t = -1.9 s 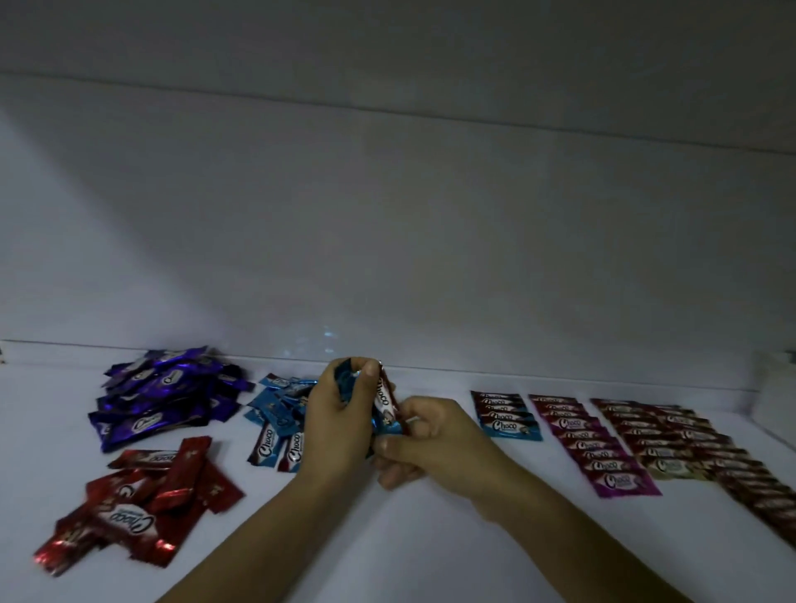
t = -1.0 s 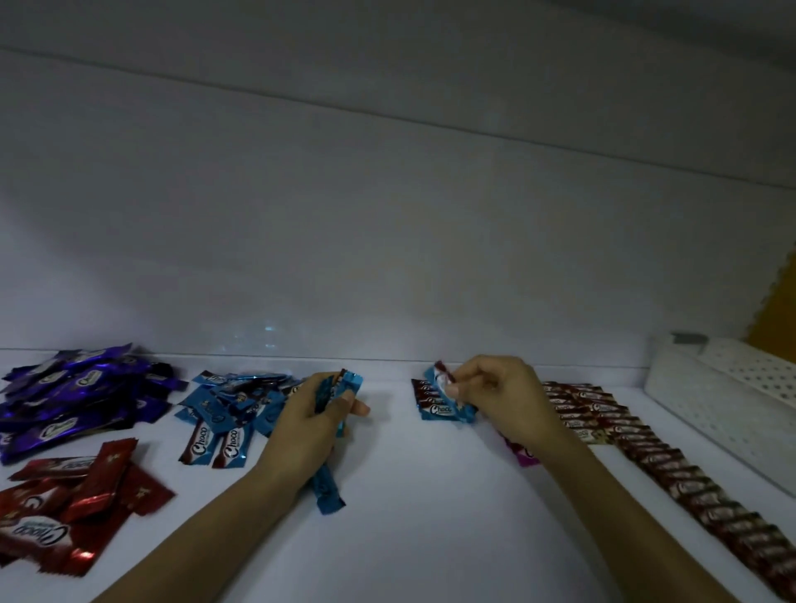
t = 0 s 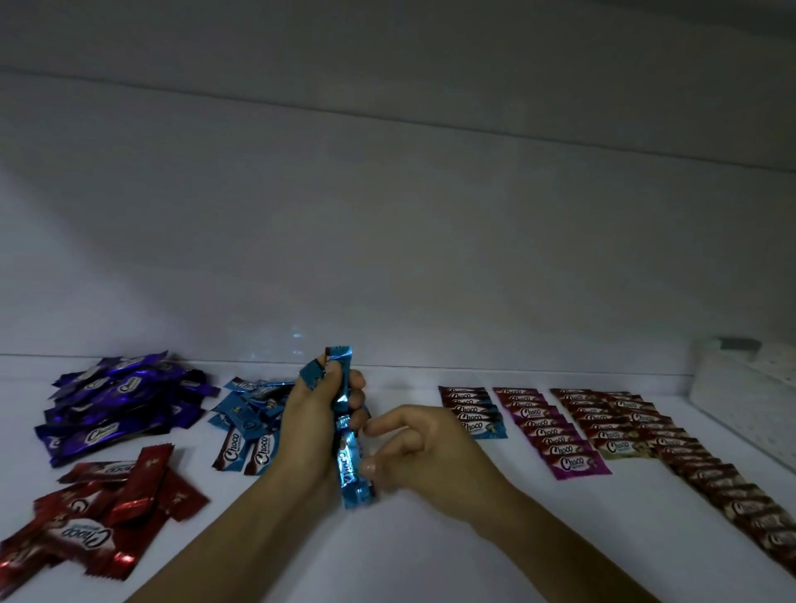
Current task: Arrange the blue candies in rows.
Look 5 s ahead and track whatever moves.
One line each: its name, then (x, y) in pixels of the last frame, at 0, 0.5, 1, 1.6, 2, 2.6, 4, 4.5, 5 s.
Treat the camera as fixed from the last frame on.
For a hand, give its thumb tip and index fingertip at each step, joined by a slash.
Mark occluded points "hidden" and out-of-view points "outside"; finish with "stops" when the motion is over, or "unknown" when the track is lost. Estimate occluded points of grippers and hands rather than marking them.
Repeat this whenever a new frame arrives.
blue Choco candy: (352, 470) (411, 488) (435, 487) (472, 436) (469, 439) (470, 441) hidden hidden hidden
blue Choco candy: (338, 373) (342, 381) (362, 388) (374, 391) (398, 401) (437, 392) (481, 448) (481, 448) hidden
blue Choco candy: hidden hidden hidden (356, 400) (372, 409) (381, 406) (393, 399) (426, 408) (429, 408)
left hand: (339, 356)/(352, 362) (339, 371)/(349, 364) (365, 384)/(375, 380) (382, 391)/(377, 389) (398, 403)/(405, 404) (405, 401)/(410, 421) (386, 385)/(390, 368) (405, 417)/(415, 404) (409, 424)/(422, 406)
right hand: (353, 471)/(360, 437) (425, 470)/(415, 462) (429, 463)/(407, 464) (470, 422)/(467, 413) (468, 431)/(465, 418) (460, 383)/(448, 385) (455, 400)/(451, 401) (455, 382)/(444, 382) (436, 405)/(416, 406)

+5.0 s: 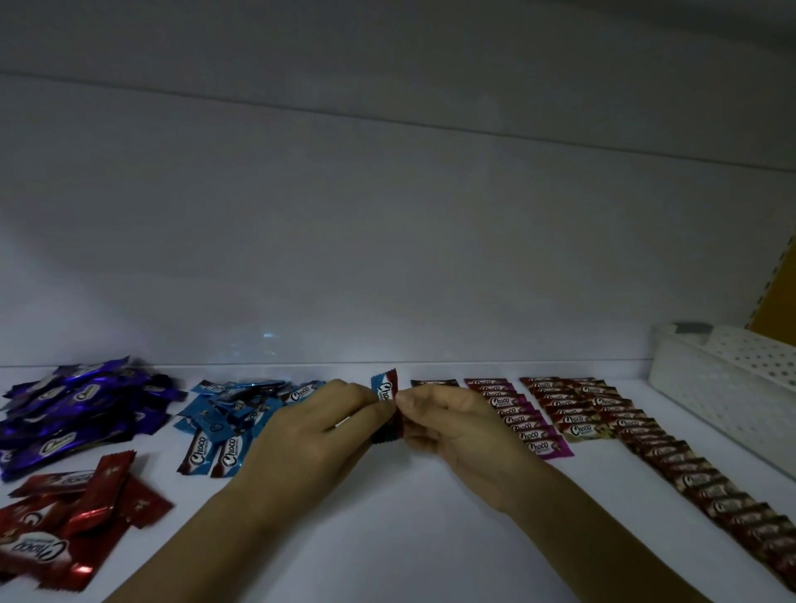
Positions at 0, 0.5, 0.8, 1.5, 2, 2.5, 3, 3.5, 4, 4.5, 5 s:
blue Choco candy: (386, 400) (459, 438) (460, 450) (457, 451) (457, 451) (457, 451) (457, 451) (457, 451) (457, 451) hidden hidden
blue Choco candy: hidden hidden hidden hidden hidden hidden (311, 351) (420, 451) (462, 482) (462, 457) (468, 470)
bunch of blue candies: (224, 425) (224, 425) (224, 425) (224, 425) (277, 415) (298, 409) (278, 391) (336, 446) (343, 444) (345, 429) (358, 468)
left hand: (374, 418)/(387, 400) (376, 419)/(390, 376) (377, 420)/(386, 378) (321, 406)/(306, 364) (316, 427)/(278, 370) (312, 395)/(318, 381) (281, 349)/(299, 343) (376, 409)/(388, 411) (372, 418)/(385, 416) (369, 410)/(382, 406) (395, 417)/(420, 422)
right hand: (399, 398)/(381, 400) (453, 423)/(449, 425) (450, 435)/(448, 427) (364, 397)/(382, 406) (275, 400)/(262, 409) (335, 418)/(320, 410) (338, 345)/(330, 348) (423, 441)/(426, 409) (464, 467)/(461, 457) (468, 435)/(460, 421) (443, 445)/(435, 397)

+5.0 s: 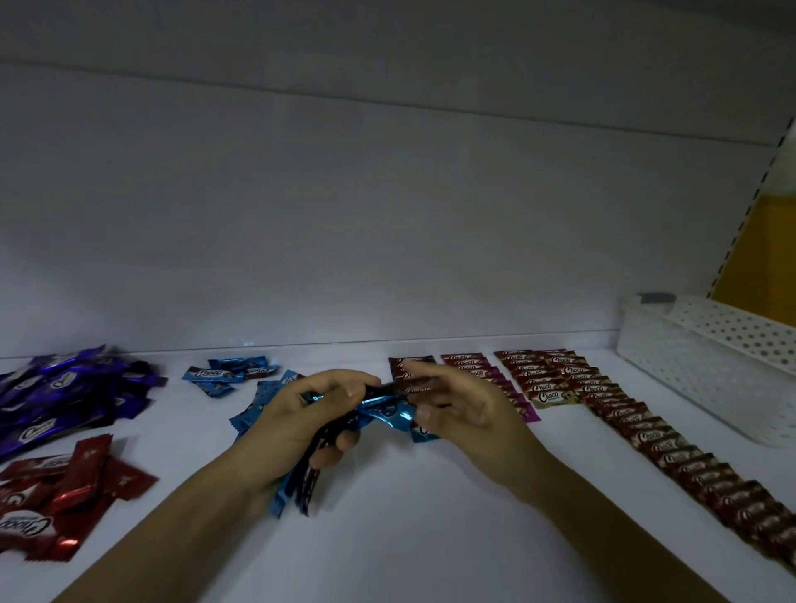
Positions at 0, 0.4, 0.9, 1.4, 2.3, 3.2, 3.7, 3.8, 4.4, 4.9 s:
blue Choco candy: (388, 408) (415, 380) (463, 414) (434, 438) (433, 441) (433, 441) (433, 441) (433, 441) hidden hidden
blue Choco candy: hidden hidden (363, 384) (364, 386) (432, 387) (481, 510) (436, 457) (431, 450) (441, 447) (436, 452)
blue Choco candy: hidden hidden hidden hidden (366, 400) (358, 401) (352, 415) (351, 413) (354, 409) (376, 426)
bunch of blue candies: (326, 435) (359, 410) (341, 403) (341, 408) (379, 425) (368, 427) (357, 444) (356, 442) (357, 439) (386, 459)
left hand: (361, 387)/(386, 391) (383, 425)/(404, 410) (372, 405)/(380, 377) (367, 415)/(385, 384) (385, 413)/(389, 380) (373, 413)/(375, 375) (363, 426)/(370, 387) (361, 424)/(368, 384) (364, 422)/(373, 382) (400, 438)/(412, 396)
right hand: (412, 413)/(403, 369) (425, 394)/(404, 396) (467, 406)/(460, 401) (433, 419)/(430, 409) (451, 382)/(454, 390) (489, 449)/(486, 456) (435, 443)/(436, 430) (430, 435)/(430, 424) (439, 431)/(439, 408) (396, 402)/(385, 399)

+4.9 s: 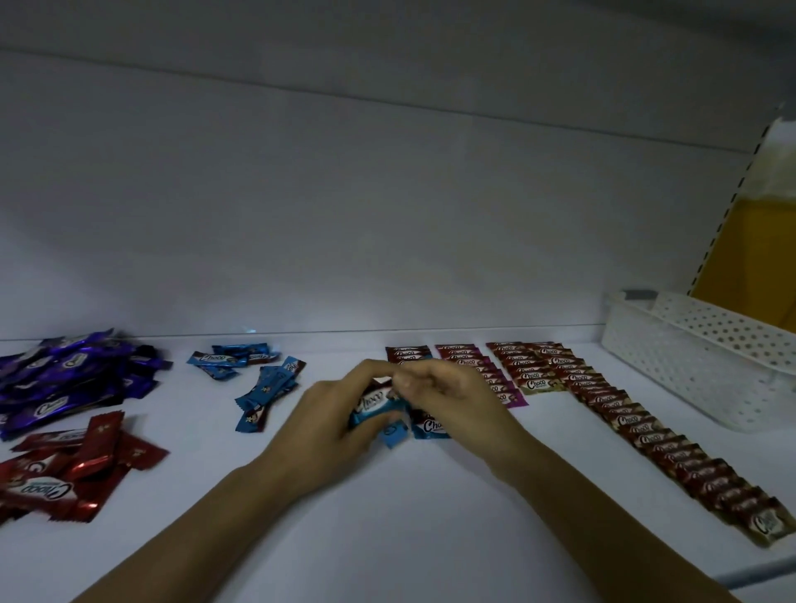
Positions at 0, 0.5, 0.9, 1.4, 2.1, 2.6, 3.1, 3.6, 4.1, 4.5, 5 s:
blue Choco candy: (377, 402) (441, 450) (451, 440) (439, 437) (439, 437) (439, 437) hidden hidden hidden hidden hidden
blue Choco candy: hidden (372, 399) (369, 396) (368, 390) (427, 491) (451, 447) stops
blue Choco candy: hidden hidden hidden hidden hidden hidden hidden hidden hidden (349, 379) (411, 406)
bunch of blue candies: (387, 429) (365, 422) (363, 421) (375, 424) (356, 412) (354, 411) (353, 409) (354, 408) (353, 408) (367, 398) (347, 419)
left hand: (397, 416)/(410, 376) (382, 407)/(396, 371) (375, 409)/(386, 368) (389, 408)/(388, 376) (373, 410)/(383, 382) (367, 409)/(380, 383) (367, 409)/(382, 384) (366, 411)/(380, 383) (367, 406)/(382, 378) (382, 379)/(381, 355) (396, 406)/(399, 373)
right hand: (395, 382)/(385, 380) (445, 436)/(447, 430) (449, 423)/(450, 423) (396, 392)/(392, 378) (446, 457)/(432, 444) (449, 431)/(447, 416) (474, 381)/(461, 379) (463, 382)/(457, 387) (465, 397)/(461, 386) (424, 384)/(419, 381) (425, 401)/(411, 388)

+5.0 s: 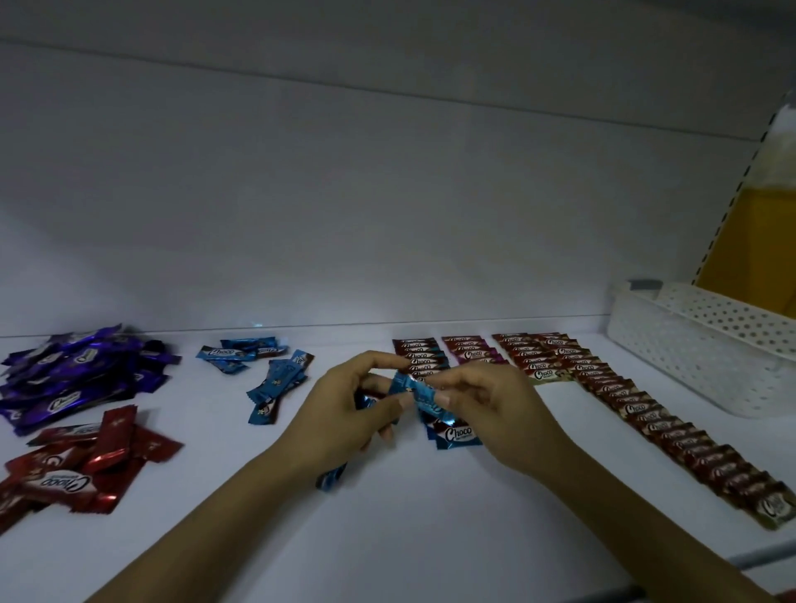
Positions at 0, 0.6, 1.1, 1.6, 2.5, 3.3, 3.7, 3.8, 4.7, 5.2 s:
blue Choco candy: (423, 397) (487, 439) (462, 445) (464, 450) (464, 450) (464, 450) (464, 450) (464, 450) hidden hidden
blue Choco candy: hidden hidden hidden hidden (377, 366) (433, 540) (453, 521) (464, 515) (467, 457) (467, 457)
blue Choco candy: hidden hidden hidden hidden hidden hidden hidden hidden (403, 386) (406, 354)
bunch of blue candies: (361, 410) (360, 415) (362, 417) (351, 410) (348, 355) (366, 371) (379, 381) (386, 387) (378, 372) (366, 357)
left hand: (408, 397)/(410, 364) (397, 408)/(407, 384) (400, 417)/(411, 391) (369, 344)/(379, 343) (362, 341)/(362, 337) (379, 360)/(370, 346) (400, 374)/(393, 361) (407, 381)/(400, 365) (401, 375)/(397, 357) (374, 346)/(374, 337)
right hand: (437, 391)/(423, 379) (483, 435)/(490, 419) (457, 425)/(445, 410) (436, 421)/(444, 399) (393, 361)/(382, 355) (418, 544)/(408, 493) (456, 516)/(456, 494) (464, 503)/(458, 493) (411, 390)/(420, 381) (395, 361)/(393, 372)

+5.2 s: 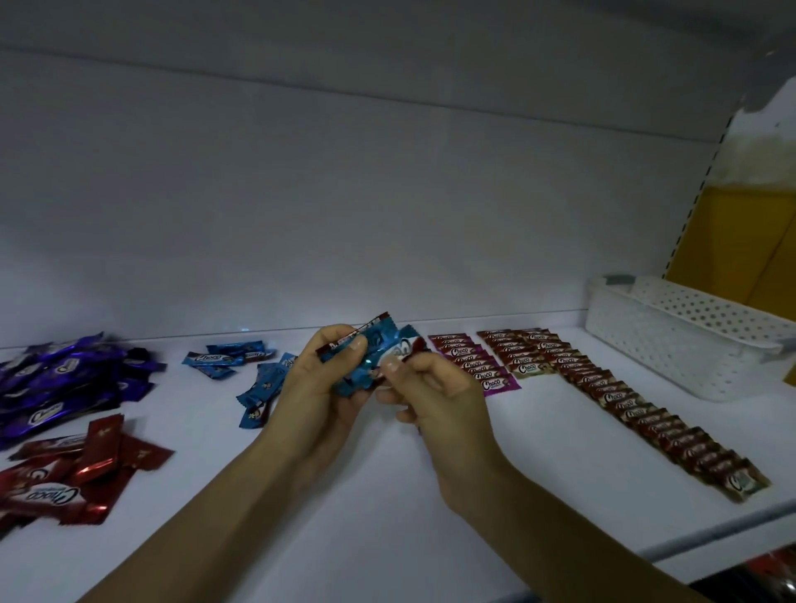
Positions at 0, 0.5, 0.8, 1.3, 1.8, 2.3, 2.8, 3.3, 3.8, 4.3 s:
blue Choco candy: (396, 352) (484, 476) (460, 465) (468, 464) (468, 464) (468, 464) hidden hidden hidden hidden
blue Choco candy: (356, 339) (382, 380) (383, 380) (422, 381) (465, 390) (479, 487) (473, 474) (473, 474) (473, 474) hidden
blue Choco candy: hidden hidden hidden (396, 425) (387, 407) (379, 391) (405, 375) (441, 437) (481, 497) (475, 485)
bunch of blue candies: (357, 357) (381, 384) (380, 386) hidden hidden hidden hidden hidden hidden hidden
left hand: (364, 345)/(364, 337) (390, 375)/(386, 366) (391, 374)/(387, 368) (419, 395)/(413, 393) (419, 416)/(418, 404) (396, 393)/(401, 371) (407, 390)/(415, 353) (431, 448)/(437, 465) (391, 406)/(402, 398) (382, 411)/(392, 411)
right hand: (385, 359)/(383, 370) (480, 466)/(473, 458) (454, 452)/(452, 444) (443, 389)/(445, 399) (463, 390)/(451, 394) (466, 458)/(462, 462) (459, 432)/(478, 431) (449, 422)/(433, 381) (472, 468)/(476, 479) (465, 451)/(468, 456)

